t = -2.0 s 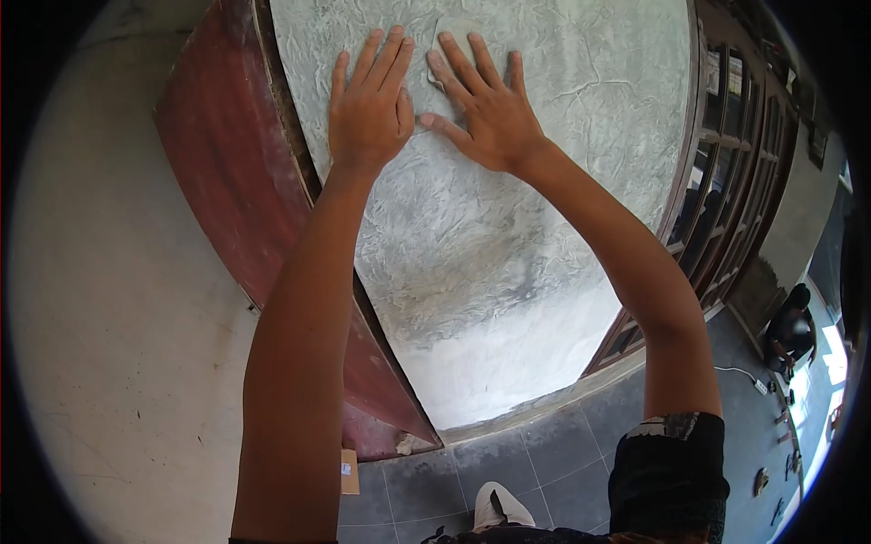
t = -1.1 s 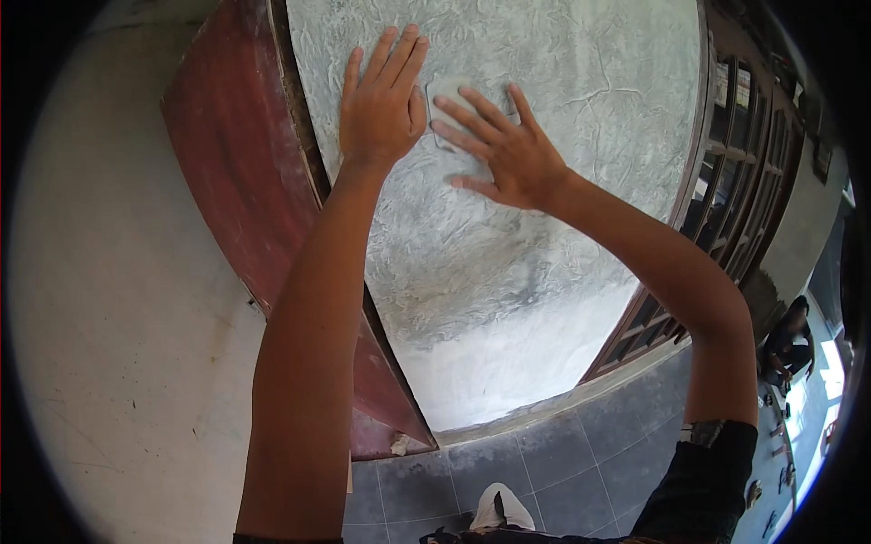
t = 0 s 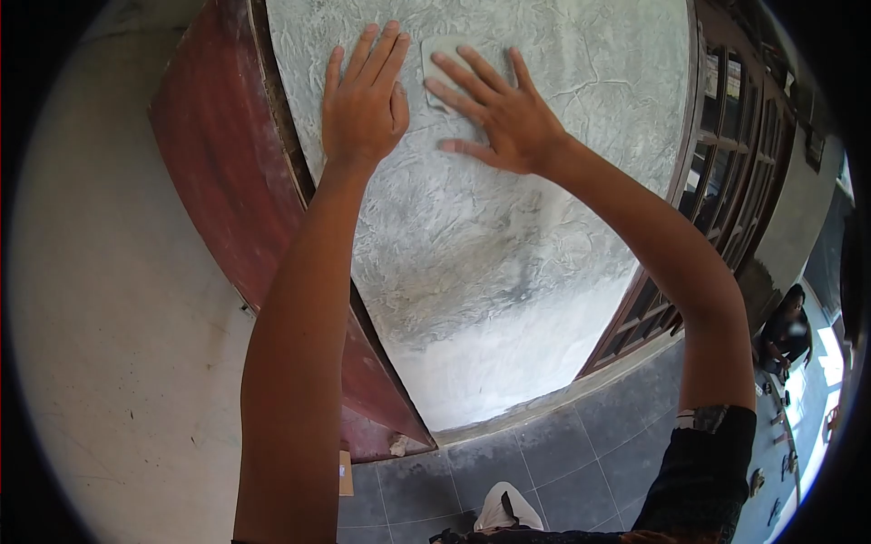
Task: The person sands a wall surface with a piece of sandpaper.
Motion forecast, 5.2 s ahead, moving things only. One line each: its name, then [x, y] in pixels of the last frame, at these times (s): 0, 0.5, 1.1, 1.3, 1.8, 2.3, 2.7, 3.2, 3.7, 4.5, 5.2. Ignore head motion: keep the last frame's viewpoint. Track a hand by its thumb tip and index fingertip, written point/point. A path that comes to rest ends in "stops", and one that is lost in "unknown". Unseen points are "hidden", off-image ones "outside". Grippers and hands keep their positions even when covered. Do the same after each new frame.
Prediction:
pale grey-green sandpaper piece: [450, 73] [472, 48] [468, 58] [450, 140] [465, 44] [455, 96] [453, 120] [444, 97] [458, 49] [445, 130] [452, 98]
right hand: [444, 145]/[430, 83] [443, 144]/[440, 73] [445, 129]/[445, 65] [435, 199]/[425, 129] [434, 124]/[437, 55] [434, 182]/[435, 109] [430, 189]/[430, 118] [439, 163]/[426, 98] [436, 145]/[429, 75] [444, 217]/[424, 149] [447, 182]/[436, 110]

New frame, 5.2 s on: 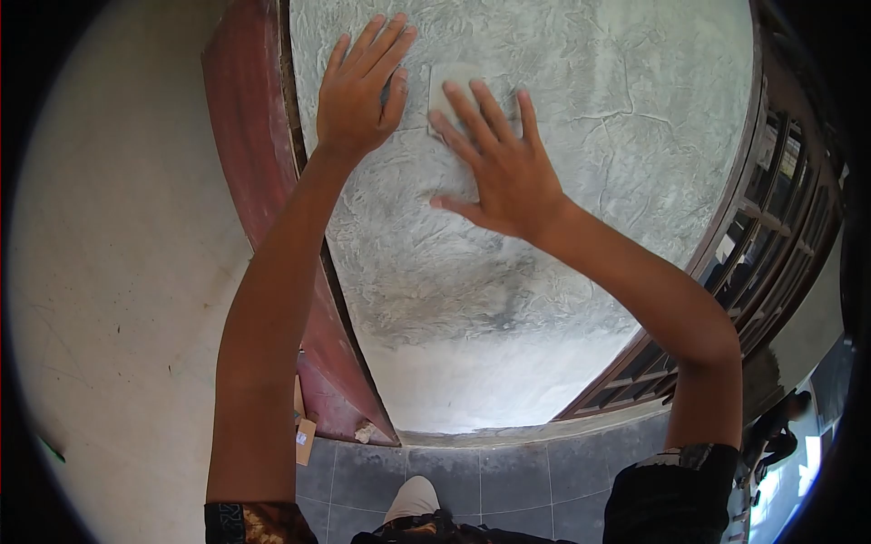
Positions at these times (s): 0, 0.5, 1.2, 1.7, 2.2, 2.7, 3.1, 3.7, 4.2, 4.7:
pale grey-green sandpaper piece: [457, 101] [446, 125] [457, 116] [479, 48] [455, 142] [479, 53] [458, 68] [433, 105] hidden hidden
right hand: [434, 188]/[437, 110] [434, 195]/[432, 121] [438, 198]/[440, 122] [448, 141]/[453, 72] [436, 214]/[434, 140] [451, 136]/[450, 71] [440, 150]/[434, 83] [524, 118]/[516, 72] stops

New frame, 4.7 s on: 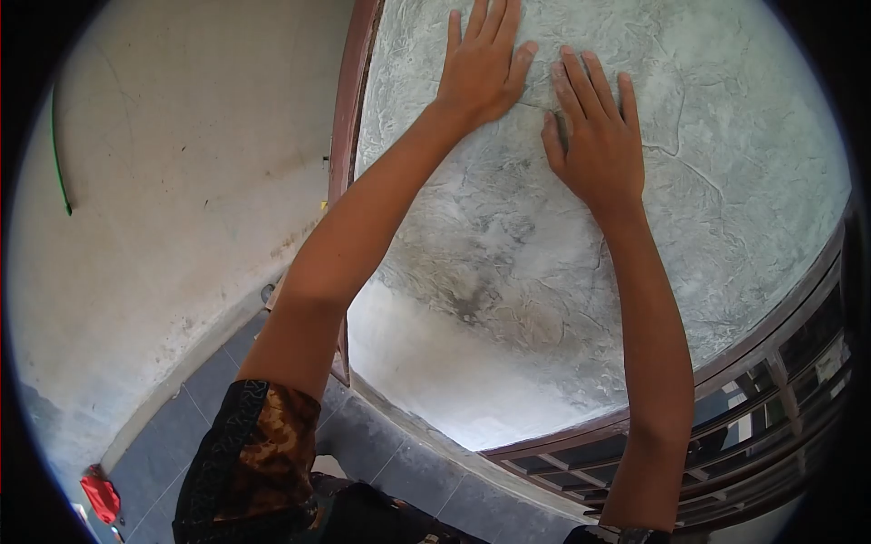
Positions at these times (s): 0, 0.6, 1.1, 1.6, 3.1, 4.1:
pale grey-green sandpaper piece: hidden [484, 44] [476, 63] [468, 81] [478, 97] hidden
left hand: [531, 49]/outside [521, 84]/[512, 27] [530, 41]/outside [503, 115]/[495, 61] [507, 137]/[507, 68] [511, 56]/outside
right hand: [554, 114]/[557, 70] [549, 112]/[553, 66] [547, 86]/[538, 38] [547, 89]/[544, 43] stops

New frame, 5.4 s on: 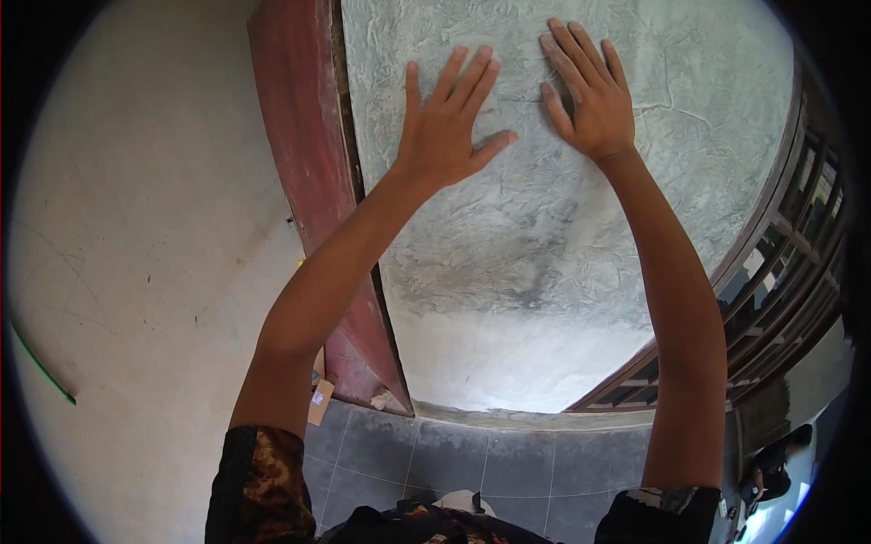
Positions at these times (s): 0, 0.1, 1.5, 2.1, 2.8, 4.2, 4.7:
pale grey-green sandpaper piece: [467, 78] [446, 34] [469, 50] [495, 108] [492, 98] [456, 49] [488, 110]
left hand: [514, 132]/[491, 61] [506, 78]/[469, 10] [519, 132]/[496, 49] [533, 169]/[511, 85] [530, 165]/[511, 84] [522, 126]/[483, 46] [521, 177]/[501, 95]

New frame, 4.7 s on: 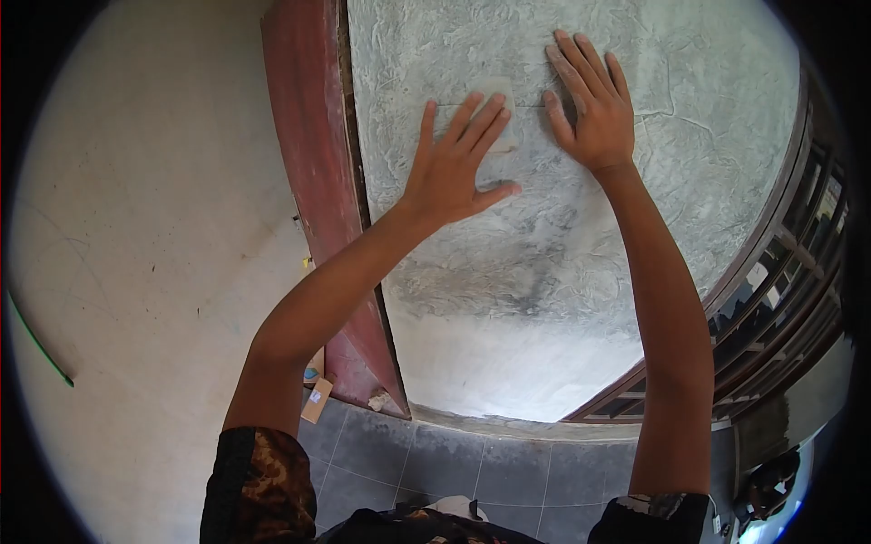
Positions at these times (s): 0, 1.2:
pale grey-green sandpaper piece: [489, 114] [457, 46]
left hand: [520, 182]/[502, 100] [503, 133]/[487, 48]

